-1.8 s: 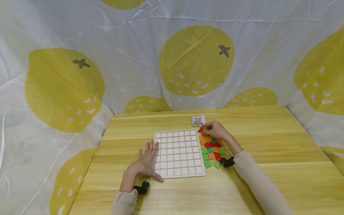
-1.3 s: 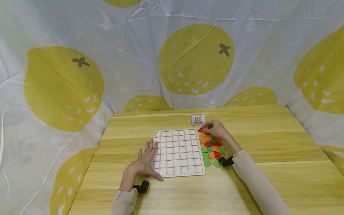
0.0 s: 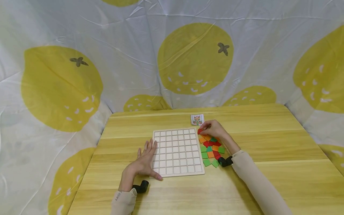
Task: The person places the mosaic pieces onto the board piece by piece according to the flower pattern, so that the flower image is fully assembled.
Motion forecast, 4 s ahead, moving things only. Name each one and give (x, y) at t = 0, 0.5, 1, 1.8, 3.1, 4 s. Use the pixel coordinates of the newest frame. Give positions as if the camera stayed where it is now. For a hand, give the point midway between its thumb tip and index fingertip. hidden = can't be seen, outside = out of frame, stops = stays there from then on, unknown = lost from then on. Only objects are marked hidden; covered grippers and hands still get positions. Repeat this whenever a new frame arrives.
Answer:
red quarter-circle mosaic piece: (200, 131) (201, 128) (203, 127) (205, 125) (183, 134) (183, 137)
right hand: (197, 132) (197, 130) (199, 126) (200, 125) (180, 134) (180, 137)

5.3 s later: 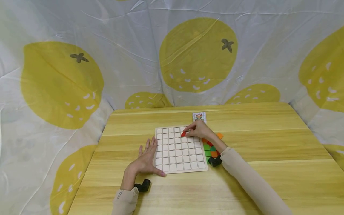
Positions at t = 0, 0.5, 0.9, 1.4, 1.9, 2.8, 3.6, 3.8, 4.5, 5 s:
red triangle mosaic piece: (208, 131) (208, 131) (208, 131) (208, 131) (207, 130) (206, 129) (205, 129) (205, 130) (204, 129) (196, 130)
right hand: (181, 134) (191, 128) (209, 132) (207, 130) (205, 130) (203, 130) (201, 130) (201, 131) (200, 131) (193, 130)

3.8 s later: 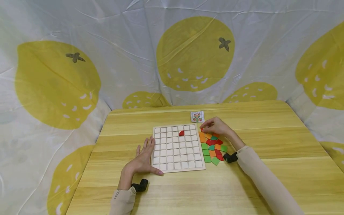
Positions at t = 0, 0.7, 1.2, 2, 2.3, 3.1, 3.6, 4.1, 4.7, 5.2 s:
red triangle mosaic piece: (203, 129) (202, 128) (194, 129) (178, 132) stops
right hand: (199, 130) (198, 130) (191, 129) (175, 131) (174, 132) (173, 133) (174, 131) (195, 126) (216, 139) (217, 143)

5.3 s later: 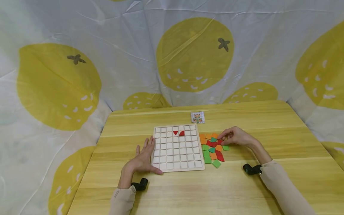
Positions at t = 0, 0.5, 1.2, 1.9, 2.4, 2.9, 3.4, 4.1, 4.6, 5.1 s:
red quarter-circle mosaic piece: (220, 142) (219, 139) (218, 136) (218, 134) (218, 133) (218, 133) (217, 131) (189, 132) (173, 133) (172, 133)
right hand: (217, 143) (217, 139) (215, 134) (218, 135) (215, 134) (214, 135) (213, 133) (186, 133) (169, 135) (169, 135)

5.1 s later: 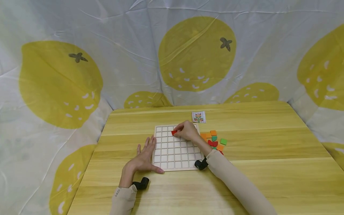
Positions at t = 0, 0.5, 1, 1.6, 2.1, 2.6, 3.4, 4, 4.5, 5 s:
orange square mosaic piece: (213, 133) (213, 133) (213, 133) (213, 133) (213, 133) (213, 133) (213, 133) (213, 132) (215, 130) (196, 134)
right hand: (170, 134) (168, 134) (167, 134) (168, 133) (173, 133) (176, 130) (211, 131) (210, 133) (211, 132) (193, 135)

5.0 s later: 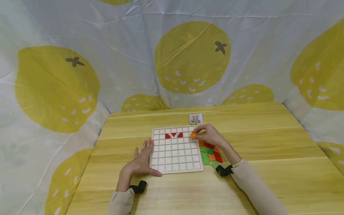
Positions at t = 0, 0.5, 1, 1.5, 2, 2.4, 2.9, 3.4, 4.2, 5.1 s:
orange square mosaic piece: (193, 136) (181, 140) (181, 140) (180, 140) (180, 140) (180, 140) (180, 140) (180, 140) hidden hidden
orange square mosaic piece: (205, 137) (205, 137) (205, 137) (205, 137) (205, 137) (206, 137) (206, 138) (207, 137) (179, 139) (175, 140)
right hand: (190, 137) (177, 141) (178, 141) (185, 136) (201, 136) (203, 138) (203, 140) (204, 138) (175, 142) (173, 141)

